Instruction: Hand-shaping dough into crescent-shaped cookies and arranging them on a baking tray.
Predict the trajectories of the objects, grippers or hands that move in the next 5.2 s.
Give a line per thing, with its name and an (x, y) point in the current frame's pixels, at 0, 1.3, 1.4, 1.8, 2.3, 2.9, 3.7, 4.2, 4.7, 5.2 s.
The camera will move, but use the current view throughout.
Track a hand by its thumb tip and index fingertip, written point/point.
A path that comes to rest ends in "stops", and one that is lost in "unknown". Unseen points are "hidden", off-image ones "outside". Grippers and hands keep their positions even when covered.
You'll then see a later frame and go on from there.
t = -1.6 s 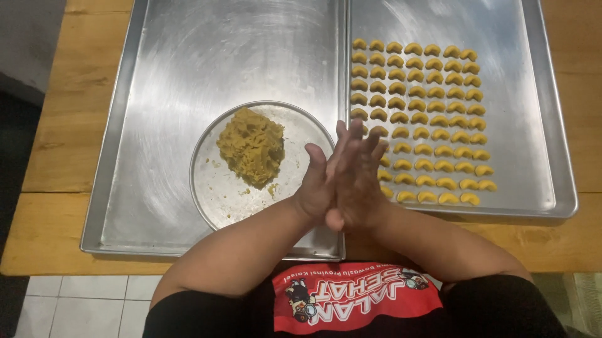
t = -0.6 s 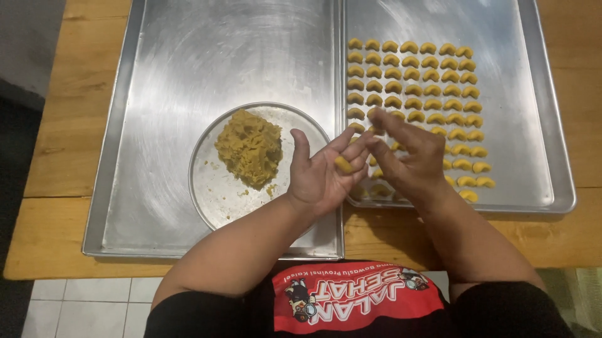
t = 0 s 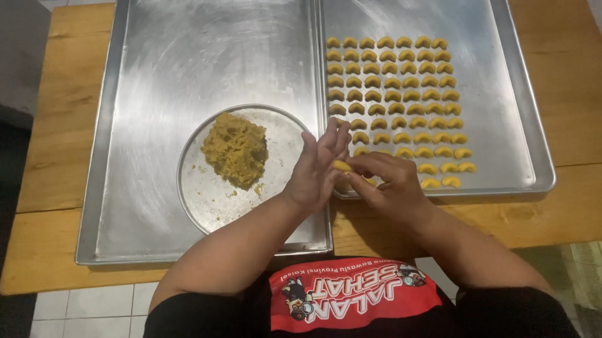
yellow crescent dough piece: (342, 166) (476, 177) (473, 176) (475, 175) (470, 179) stops
left hand: (295, 134)/(336, 120) (483, 165)/(467, 148) (480, 162)/(464, 150) (478, 160)/(463, 153) (495, 152)/(475, 154) (493, 153)/(471, 149) (337, 153)/(327, 136) (340, 150)/(324, 137) (228, 111)/(226, 103) (211, 115)/(213, 110)
right hand: (345, 173)/(344, 161) (482, 177)/(484, 169) (477, 179)/(480, 172) (484, 174)/(482, 170) (476, 185)/(474, 177) (490, 162)/(490, 164) (456, 169)/(468, 175) (453, 161)/(464, 163) (290, 148)/(280, 137) (262, 147)/(254, 140)

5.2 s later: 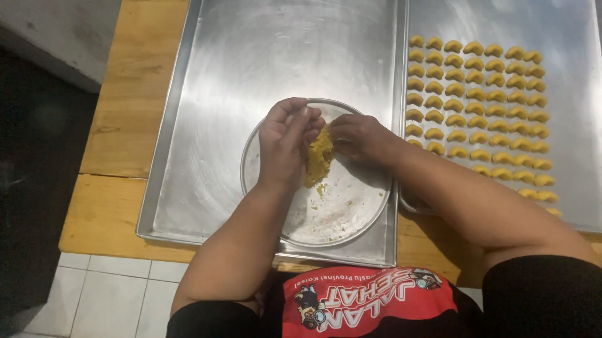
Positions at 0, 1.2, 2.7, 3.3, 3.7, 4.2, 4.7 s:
yellow crescent dough piece: hidden (362, 180) hidden hidden (383, 183) (388, 178) (395, 178)
left hand: (308, 110)/(306, 104) (337, 126)/(395, 139) (339, 136)/(398, 132) (331, 139)/(412, 130) (337, 151)/(418, 121) (337, 157)/(395, 124) (346, 149)/(422, 125)
right hand: (333, 146)/(327, 137) (390, 163)/(378, 149) (346, 245)/(354, 156) (368, 195)/(395, 120) (360, 190)/(389, 117) (394, 173)/(435, 91) (400, 164)/(446, 89)

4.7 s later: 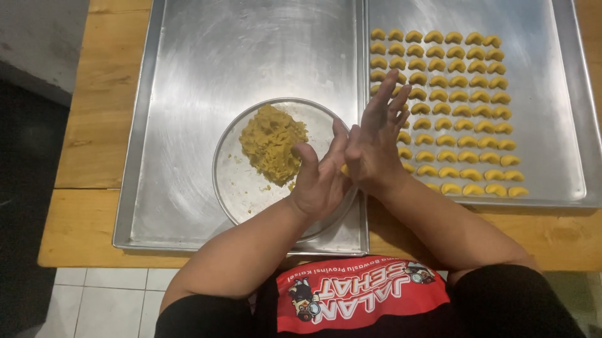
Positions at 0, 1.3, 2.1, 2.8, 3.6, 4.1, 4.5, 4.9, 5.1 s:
yellow crescent dough piece: (345, 170) (344, 179) (338, 178) (449, 192) (582, 175) (563, 180) (560, 178) stops
left hand: (289, 146)/(365, 117) (285, 143)/(347, 123) (283, 138)/(357, 122) (416, 158)/(424, 134) (543, 148)/(511, 134) (550, 160)/(522, 157) (545, 162)/(521, 156) (526, 161)/(507, 156) (516, 162)/(500, 156)
right hand: (351, 156)/(390, 79) (346, 195)/(358, 143) (350, 174)/(355, 144) (423, 190)/(430, 178) (553, 182)/(560, 172) (545, 191)/(546, 180) (547, 185)/(541, 177) (541, 187)/(536, 177) (548, 187)/(545, 173)

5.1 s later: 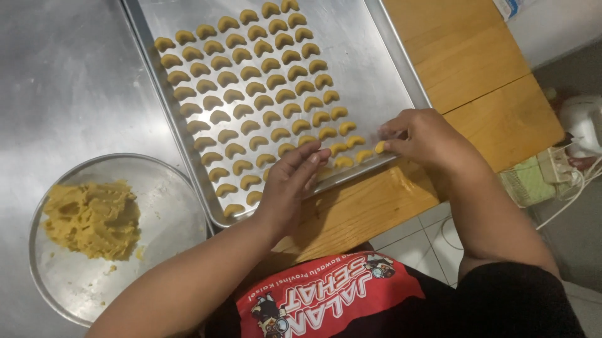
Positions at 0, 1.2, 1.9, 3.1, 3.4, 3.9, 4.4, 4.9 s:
yellow crescent dough piece: (381, 146) (361, 161) stops
yellow crescent dough piece: hidden hidden (110, 218) hidden hidden hidden hidden (115, 255)
left hand: (316, 156)/(319, 143) (8, 225)/(31, 191) (51, 209)/(110, 173) (44, 233)/(83, 209) outside (20, 239)/(93, 197) (25, 239)/(69, 226) (13, 247)/(108, 194)
right hand: (387, 146)/(382, 132) (113, 216)/(121, 201) (111, 215)/(101, 209) (120, 336)/(41, 288) (93, 312)/(34, 226) outside/(48, 254) outside/(56, 256) (88, 249)/(79, 153)

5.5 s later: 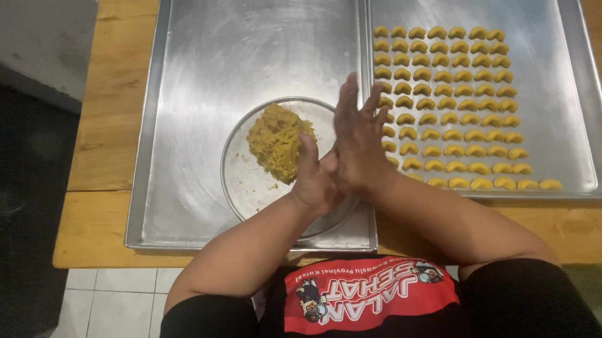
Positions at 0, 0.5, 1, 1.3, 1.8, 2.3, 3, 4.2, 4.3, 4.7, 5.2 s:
yellow crescent dough piece: hidden hidden hidden hidden (340, 174) hidden hidden (341, 161) (336, 167) (333, 166) (338, 169)
left hand: (294, 133)/(364, 118) (297, 134)/(366, 115) (286, 130)/(359, 115) (287, 132)/(371, 112) (280, 129)/(361, 116) (289, 143)/(354, 95) (293, 147)/(341, 116) (281, 126)/(378, 107) (284, 133)/(357, 123) (277, 132)/(331, 116) (291, 136)/(331, 114)
right hand: (323, 169)/(346, 87) (308, 190)/(331, 108) (305, 226)/(315, 131) (331, 168)/(359, 88) (350, 162)/(359, 88) (339, 167)/(365, 86) (314, 234)/(325, 146) (335, 152)/(375, 77) (362, 150)/(385, 72) (337, 182)/(339, 158) (336, 175)/(336, 161)

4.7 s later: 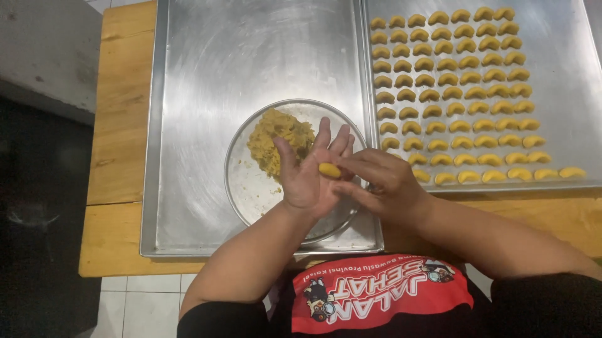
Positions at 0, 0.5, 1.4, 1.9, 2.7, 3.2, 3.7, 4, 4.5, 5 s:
yellow crescent dough piece: (572, 172) (572, 172) (572, 172) (572, 172) (572, 172) (572, 172) (549, 175) (541, 177) (520, 181) (520, 181)
yellow crescent dough piece: (329, 170) (334, 174) (349, 169) (437, 180) (590, 166) (589, 165) (584, 168) (582, 169) stops
left hand: (269, 141)/(326, 118) (282, 145)/(326, 116) (306, 158)/(336, 124) (416, 165)/(406, 135) (596, 141)/(565, 128) (596, 144)/(563, 129) (565, 149)/(554, 141) (562, 146)/(552, 141) (558, 143)/(547, 139) (508, 146)/(506, 129)
right hand: (334, 186)/(333, 163) (332, 180)/(331, 166) (347, 179)/(347, 158) (440, 183)/(436, 171) (596, 170)/(595, 162) (601, 168)/(595, 161) (559, 174)/(561, 169) (558, 174)/(560, 166) (580, 173)/(573, 166) (567, 141)/(564, 125)

